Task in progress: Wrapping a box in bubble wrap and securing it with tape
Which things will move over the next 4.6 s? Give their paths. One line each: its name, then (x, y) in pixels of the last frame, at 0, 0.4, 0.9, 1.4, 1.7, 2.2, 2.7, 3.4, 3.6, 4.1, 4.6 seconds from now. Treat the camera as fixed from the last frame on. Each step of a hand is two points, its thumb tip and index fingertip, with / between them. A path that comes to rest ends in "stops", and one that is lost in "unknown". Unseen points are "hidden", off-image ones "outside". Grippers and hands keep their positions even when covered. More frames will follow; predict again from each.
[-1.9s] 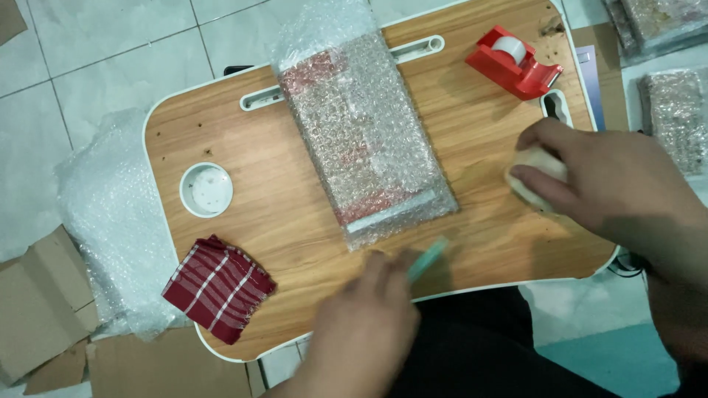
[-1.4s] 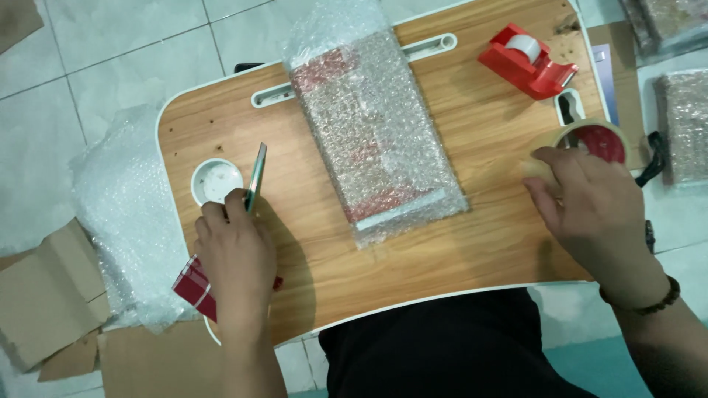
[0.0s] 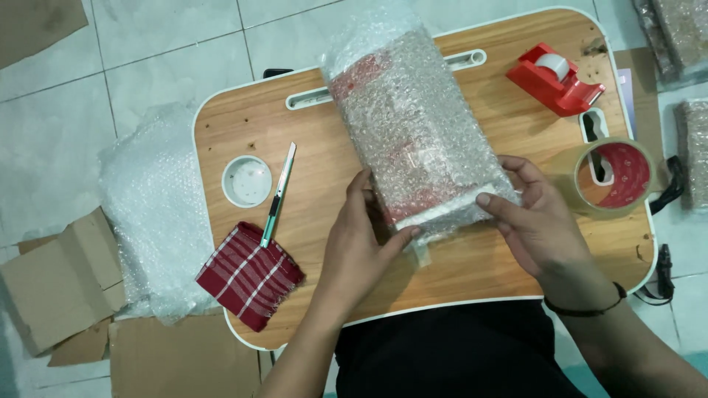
bubble-wrapped box: (414, 130) (449, 165) (406, 167) (391, 173) (393, 175) (392, 171) (391, 170) (388, 163) (388, 163) (390, 159) (391, 154)
left hand: (418, 231)/(365, 165) (446, 219)/(460, 197) (385, 295)/(392, 245) (388, 276)/(380, 250) (396, 292)/(377, 252) (392, 277)/(389, 264) (389, 279)/(384, 269) (376, 255)/(379, 251) (375, 250)/(380, 244) (370, 236)/(373, 234) (369, 225)/(368, 226)
right hand: (484, 202)/(494, 165) (482, 255)/(499, 236) (408, 281)/(405, 269) (474, 300)/(477, 260) (469, 269)/(462, 257) (466, 264)/(466, 252) (465, 266)/(458, 256) (456, 243)/(452, 237) (450, 232)/(447, 227) (449, 226)/(449, 220) (451, 218)/(453, 210)

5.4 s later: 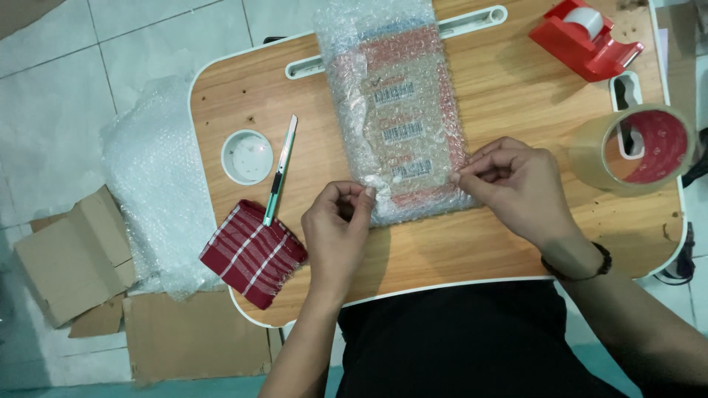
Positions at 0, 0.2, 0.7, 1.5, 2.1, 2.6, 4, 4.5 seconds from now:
bubble-wrapped box: (396, 119) (394, 119) (397, 118) (398, 133) (401, 140) (395, 139) (417, 147) (428, 199)
left hand: (369, 190)/(364, 194) (369, 191)/(351, 187) (365, 188)/(352, 193) (342, 216)/(355, 200) (363, 224)/(346, 209) (451, 244)/(459, 208) (348, 201)/(313, 154) (359, 213)/(368, 205)
right hand: (459, 181)/(461, 170) (455, 178)/(476, 161) (456, 180)/(458, 160) (492, 187)/(484, 165) (484, 190)/(482, 182) (477, 192)/(480, 188) (466, 234)/(461, 202) (516, 145)/(512, 101)

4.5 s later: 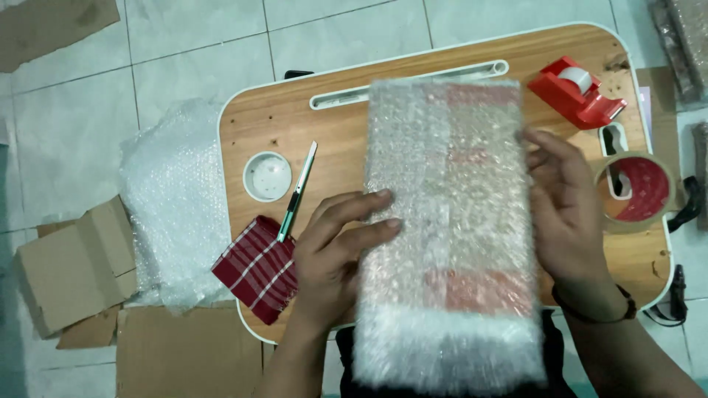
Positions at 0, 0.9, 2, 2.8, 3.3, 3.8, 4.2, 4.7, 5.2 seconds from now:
bubble-wrapped box: (448, 221) (415, 148) (424, 144) (424, 144) (423, 143) (441, 112) stops
roll of clear packing tape: (627, 191) (627, 191) (587, 201) (455, 294) (415, 282) (420, 258) (470, 293) (461, 279) (439, 281)
left hand: (384, 231)/(394, 223) (428, 235)/(394, 167) (454, 254)/(445, 211) (413, 265)/(418, 267) (383, 248)/(387, 254) (387, 228)/(390, 235) (433, 258)/(434, 263) (411, 246)/(416, 256) (405, 240)/(408, 247)
right hand: (521, 181)/(519, 143) (464, 223)/(461, 173) (562, 237)/(602, 159) (526, 266)/(532, 242) (496, 216)/(499, 161) (499, 192)/(503, 144) (472, 345)/(481, 298) (525, 247)/(514, 239) (501, 195)/(507, 193)

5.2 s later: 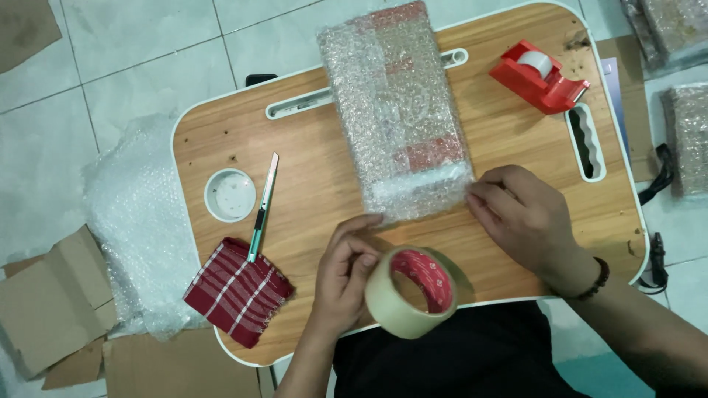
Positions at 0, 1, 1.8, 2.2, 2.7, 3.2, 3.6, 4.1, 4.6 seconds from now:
roll of clear packing tape: (410, 292) (416, 282) (477, 274) (527, 230) (532, 218) (526, 212) (525, 210) (512, 214) hidden
left hand: (370, 253)/(376, 258) (376, 245)/(378, 255) (395, 256)/(397, 270) (371, 235)/(375, 254) (368, 228)/(375, 236) (372, 228)/(368, 222) (366, 222)/(369, 227) (364, 217)/(365, 223) (367, 218)/(365, 222)
right hand: (468, 191)/(474, 188) (468, 202)/(472, 197) (483, 304)/(468, 255) (518, 236)/(508, 206) (504, 208)/(502, 199) (495, 191)/(511, 198) (494, 188)/(516, 196) (485, 194)/(513, 190) (487, 190)/(488, 193)

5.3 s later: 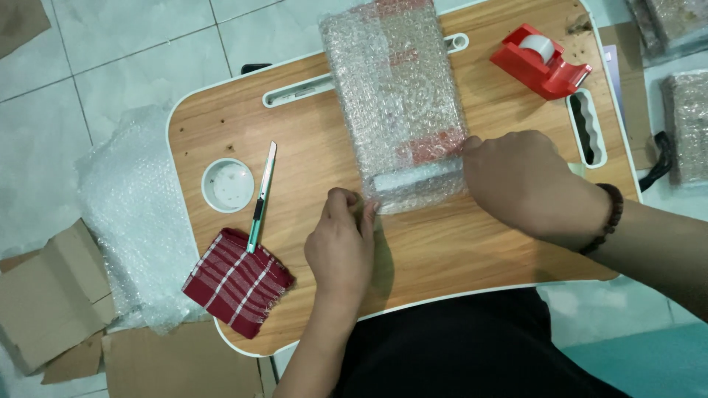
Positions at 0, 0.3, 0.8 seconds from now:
left hand: (374, 205)/(350, 205) (363, 216)/(352, 207) (383, 202)/(362, 206)
right hand: (489, 168)/(496, 167) (506, 170)/(489, 163) (480, 181)/(501, 167)

